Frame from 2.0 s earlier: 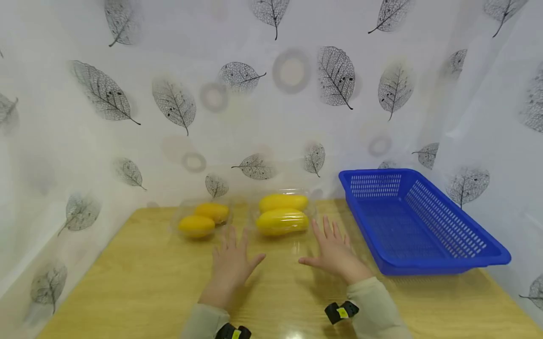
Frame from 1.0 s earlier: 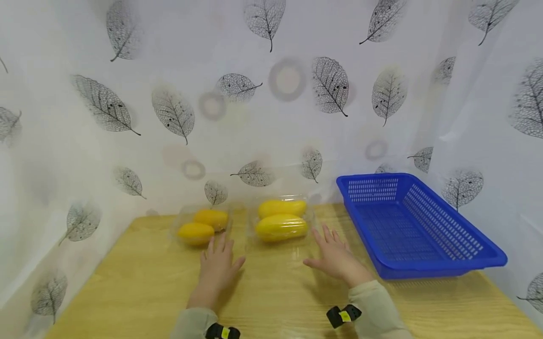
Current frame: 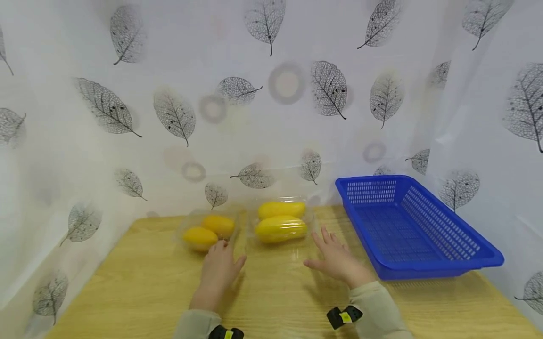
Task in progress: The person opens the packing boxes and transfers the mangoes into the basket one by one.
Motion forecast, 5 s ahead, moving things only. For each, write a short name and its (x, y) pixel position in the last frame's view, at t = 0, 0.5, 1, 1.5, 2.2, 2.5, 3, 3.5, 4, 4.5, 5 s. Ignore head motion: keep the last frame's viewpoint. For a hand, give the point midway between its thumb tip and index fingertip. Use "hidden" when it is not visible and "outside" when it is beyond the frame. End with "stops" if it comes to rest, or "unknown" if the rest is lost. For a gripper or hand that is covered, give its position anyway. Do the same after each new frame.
clear plastic clamshell box: (209, 232) (211, 235) (210, 245) (213, 259) (214, 263) (228, 266) (266, 262) (282, 254) stops
yellow mango: (200, 238) (201, 239) (199, 252) (208, 268) (203, 270) (218, 273) (257, 268) (275, 261) stops
yellow mango: (219, 225) (221, 230) (221, 239) (219, 250) (221, 254) (236, 257) (271, 252) (285, 243) stops
left hand: (238, 253) (234, 265) (238, 262) (207, 242) (194, 257) (209, 260) (245, 255) (261, 253) (246, 268) (249, 272) (252, 273)

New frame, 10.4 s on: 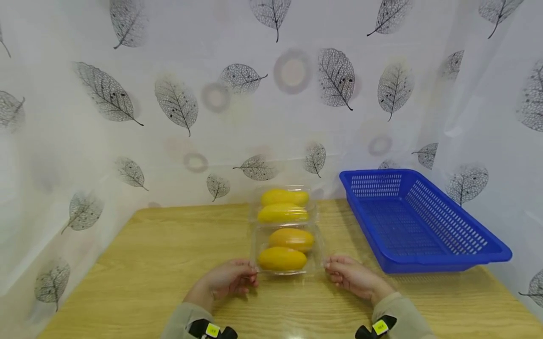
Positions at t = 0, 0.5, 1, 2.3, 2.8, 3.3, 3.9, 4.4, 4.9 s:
yellow mango: (282, 259) (282, 259) (282, 259) (282, 259) (279, 268) (277, 266) stops
right hand: (324, 269) (324, 269) (324, 269) (329, 265) (285, 265) (275, 268) (273, 269) (266, 270) (270, 268)

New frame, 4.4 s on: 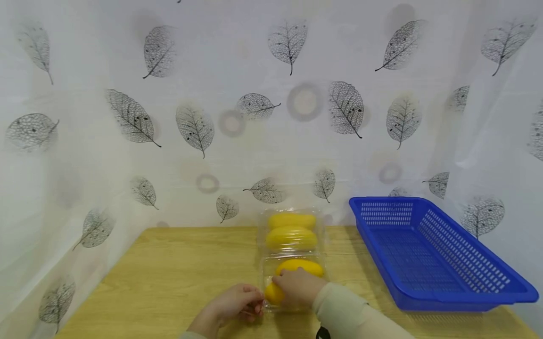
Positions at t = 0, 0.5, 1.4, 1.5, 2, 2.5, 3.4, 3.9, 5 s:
yellow mango: (283, 291) (283, 290) (287, 280) (287, 279) (292, 269) (297, 263) (335, 250) (373, 235) (401, 232)
right hand: (274, 295) (279, 293) (284, 281) (285, 279) (291, 269) (297, 264) (332, 251) (370, 235) (396, 233)

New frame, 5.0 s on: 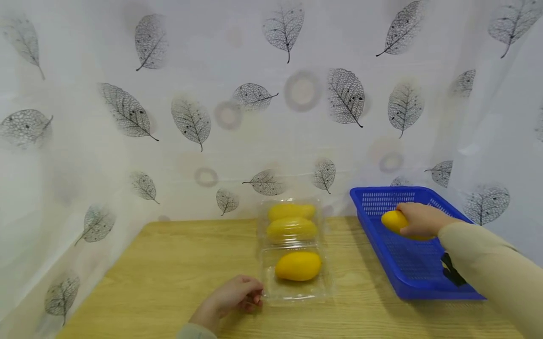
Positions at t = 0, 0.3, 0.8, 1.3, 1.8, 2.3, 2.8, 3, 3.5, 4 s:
yellow mango: (401, 224) (395, 222) (386, 218) (383, 226) (379, 220) (382, 222) (386, 225) stops
right hand: (398, 225) (393, 224) (385, 223) (380, 227) (381, 225) unknown

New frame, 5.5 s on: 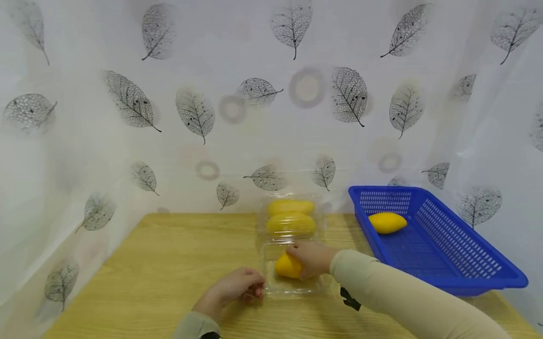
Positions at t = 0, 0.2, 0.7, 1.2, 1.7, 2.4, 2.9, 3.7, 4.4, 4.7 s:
yellow mango: (294, 265) (295, 265) (294, 266) (294, 265) (294, 257) (295, 252) (300, 248) (305, 242) (313, 237) (320, 235)
right hand: (294, 269) (294, 269) (294, 268) (292, 267) (293, 258) (294, 253) (300, 248) (305, 243) (313, 237) (319, 235)

